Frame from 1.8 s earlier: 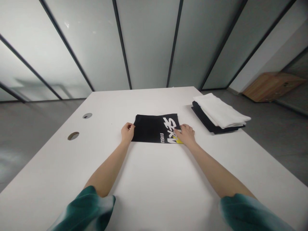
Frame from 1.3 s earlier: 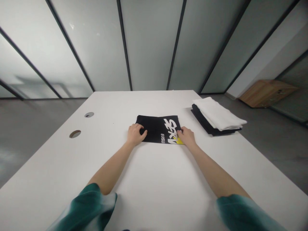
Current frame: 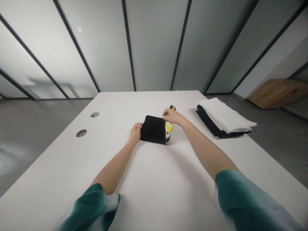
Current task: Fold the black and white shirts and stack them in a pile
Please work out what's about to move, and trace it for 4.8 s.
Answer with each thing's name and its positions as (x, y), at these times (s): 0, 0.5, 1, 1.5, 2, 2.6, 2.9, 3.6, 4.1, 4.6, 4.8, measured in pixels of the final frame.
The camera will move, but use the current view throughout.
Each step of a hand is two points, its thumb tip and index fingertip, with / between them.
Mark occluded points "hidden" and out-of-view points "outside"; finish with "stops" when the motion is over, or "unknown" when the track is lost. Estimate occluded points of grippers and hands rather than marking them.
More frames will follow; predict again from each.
left hand: (139, 124)/(143, 125) (150, 132)/(147, 129) (147, 128)/(143, 131) (145, 127)/(146, 126) (142, 127)/(141, 125) (147, 130)/(147, 132) (146, 129)/(147, 131) (143, 126)/(142, 124) (154, 133)/(152, 125) (152, 133)/(150, 125) (147, 129)/(145, 122)
right hand: (163, 119)/(162, 117) (161, 125)/(161, 120) (169, 133)/(170, 132) (167, 130)/(168, 122) (167, 135)/(165, 131) (168, 130)/(168, 126) (170, 132)/(166, 127) (165, 121)/(167, 121) (157, 130)/(156, 123) (158, 129)/(159, 122) (168, 122)/(168, 119)

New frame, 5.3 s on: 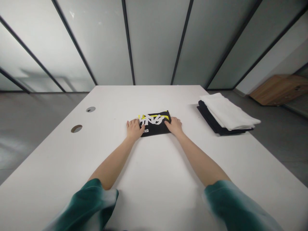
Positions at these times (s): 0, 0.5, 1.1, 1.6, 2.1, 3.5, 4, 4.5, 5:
black shirt with white and yellow print: (155, 124) (157, 124) (159, 125) (159, 125) (159, 126) hidden (231, 103) (229, 107) (233, 107)
right hand: (165, 122)/(167, 120) (164, 118)/(162, 120) (167, 122)/(165, 120) (169, 121)/(168, 119) (164, 127)/(162, 124) unknown

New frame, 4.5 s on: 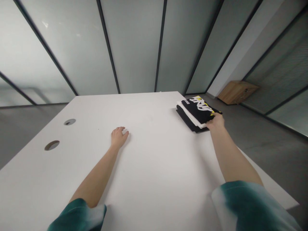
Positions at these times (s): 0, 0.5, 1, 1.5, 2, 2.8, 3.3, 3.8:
left hand: (126, 132)/(125, 129) (128, 133)/(126, 129) (130, 134)/(128, 128) (138, 137)/(130, 129) stops
right hand: (212, 114)/(215, 112) (177, 123)/(176, 118) (165, 130)/(164, 122) (158, 135)/(161, 126) unknown

